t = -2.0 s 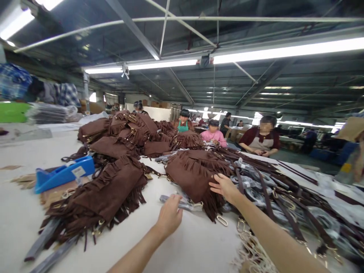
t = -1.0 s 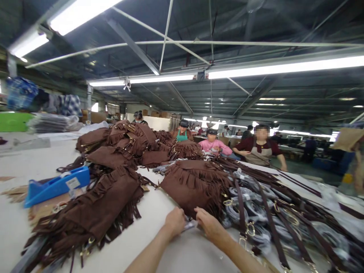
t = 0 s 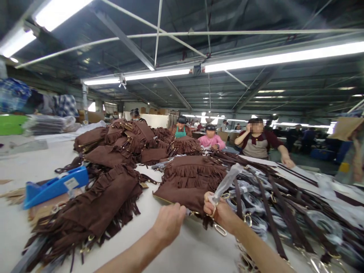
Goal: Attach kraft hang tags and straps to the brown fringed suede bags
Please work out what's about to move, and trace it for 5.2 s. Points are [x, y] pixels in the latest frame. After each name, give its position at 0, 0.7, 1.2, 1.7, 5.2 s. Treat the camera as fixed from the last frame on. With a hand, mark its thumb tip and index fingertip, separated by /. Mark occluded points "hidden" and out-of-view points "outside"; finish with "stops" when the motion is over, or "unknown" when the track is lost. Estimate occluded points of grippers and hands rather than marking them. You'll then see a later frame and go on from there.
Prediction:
brown fringed suede bag: [182, 199] [163, 226] [163, 229] [162, 232] [162, 232]
left hand: [177, 216]/[182, 217] outside unknown
right hand: [205, 195]/[211, 203] [194, 186]/[191, 185] outside unknown

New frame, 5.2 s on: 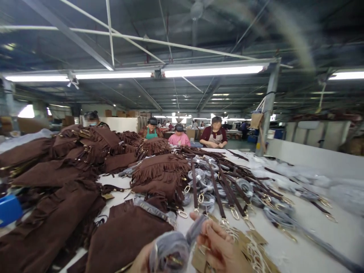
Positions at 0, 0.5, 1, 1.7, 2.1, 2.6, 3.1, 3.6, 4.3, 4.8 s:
brown fringed suede bag: [125, 239] [125, 239] [125, 239] [125, 239] [125, 239] [125, 239] [128, 239] [126, 239] [124, 229] [123, 225]
coiled plastic-wrapped strap: [172, 252] outside outside outside outside outside outside outside outside [170, 268]
left hand: outside/[177, 246] [180, 259]/[191, 251] [181, 239]/[187, 251] [198, 244]/[205, 251] [197, 241]/[200, 251] [175, 248]/[178, 233] [132, 232]/[130, 242] [126, 227]/[130, 229] [147, 229]/[154, 227] [145, 224]/[153, 218]

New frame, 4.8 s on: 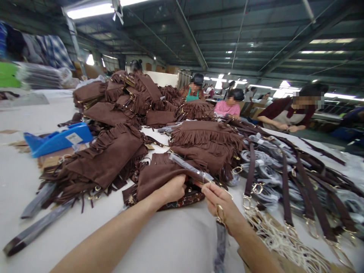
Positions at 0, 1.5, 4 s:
coiled plastic-wrapped strap: [220, 252] [211, 245] hidden
left hand: [185, 185]/[192, 182] [187, 187]/[198, 183] [210, 187]/[199, 190]
right hand: [201, 189]/[205, 196] [201, 193]/[197, 199] [215, 178]/[211, 184]

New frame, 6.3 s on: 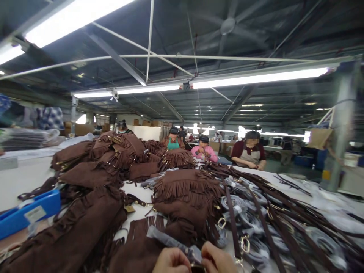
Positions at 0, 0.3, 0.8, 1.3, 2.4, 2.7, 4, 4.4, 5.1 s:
brown fringed suede bag: [142, 249] [143, 264] [141, 263] [140, 261] [137, 268] [136, 268] [137, 268] [147, 271] outside
left hand: [192, 265]/[187, 266] [191, 264]/[190, 265] [190, 262]/[189, 263] [187, 254]/[193, 256] [191, 256]/[187, 257] [187, 262]/[186, 270] [187, 267]/outside outside outside
right hand: [207, 256]/[205, 261] outside outside [201, 246]/[203, 255] [194, 252]/[194, 254] [193, 254]/[192, 258] [187, 261]/[189, 269] outside outside

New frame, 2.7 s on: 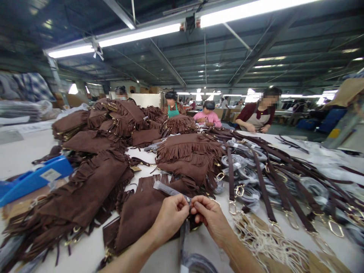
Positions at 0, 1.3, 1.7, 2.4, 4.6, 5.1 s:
brown fringed suede bag: [142, 214] [144, 213] [152, 216] [153, 235] [143, 240] [147, 230]
coiled plastic-wrapped strap: [196, 264] [196, 264] outside hidden hidden hidden
left hand: [187, 208]/[186, 213] [187, 211]/[187, 216] [156, 241]/[167, 217] [166, 233]/[169, 246] unknown
right hand: [193, 202]/[191, 205] [187, 207]/[189, 212] outside [158, 243]/[152, 231] [209, 224]/[204, 224] [217, 223]/[214, 226]

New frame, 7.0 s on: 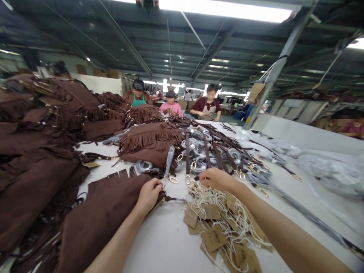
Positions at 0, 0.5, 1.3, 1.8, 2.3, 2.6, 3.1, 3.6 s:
brown fringed suede bag: [102, 216] [101, 225] stops
kraft hang tag with string: hidden hidden [191, 173] [203, 163] [202, 165] [208, 162] [192, 194] [177, 223]
left hand: [161, 187]/[162, 190] [160, 187]/[161, 190] [194, 216]/[201, 201] [195, 219]/[201, 194] [192, 207]/[189, 176] [186, 186]/[186, 194] [166, 184]/[168, 189] [161, 194]/[168, 198]
right hand: [205, 183]/[205, 189] [191, 214]/[191, 221] [191, 168]/[194, 173] [202, 160]/[202, 164] [203, 157]/[202, 162] [207, 158]/[207, 162] [168, 185]/[162, 182] [172, 192]/[171, 198]

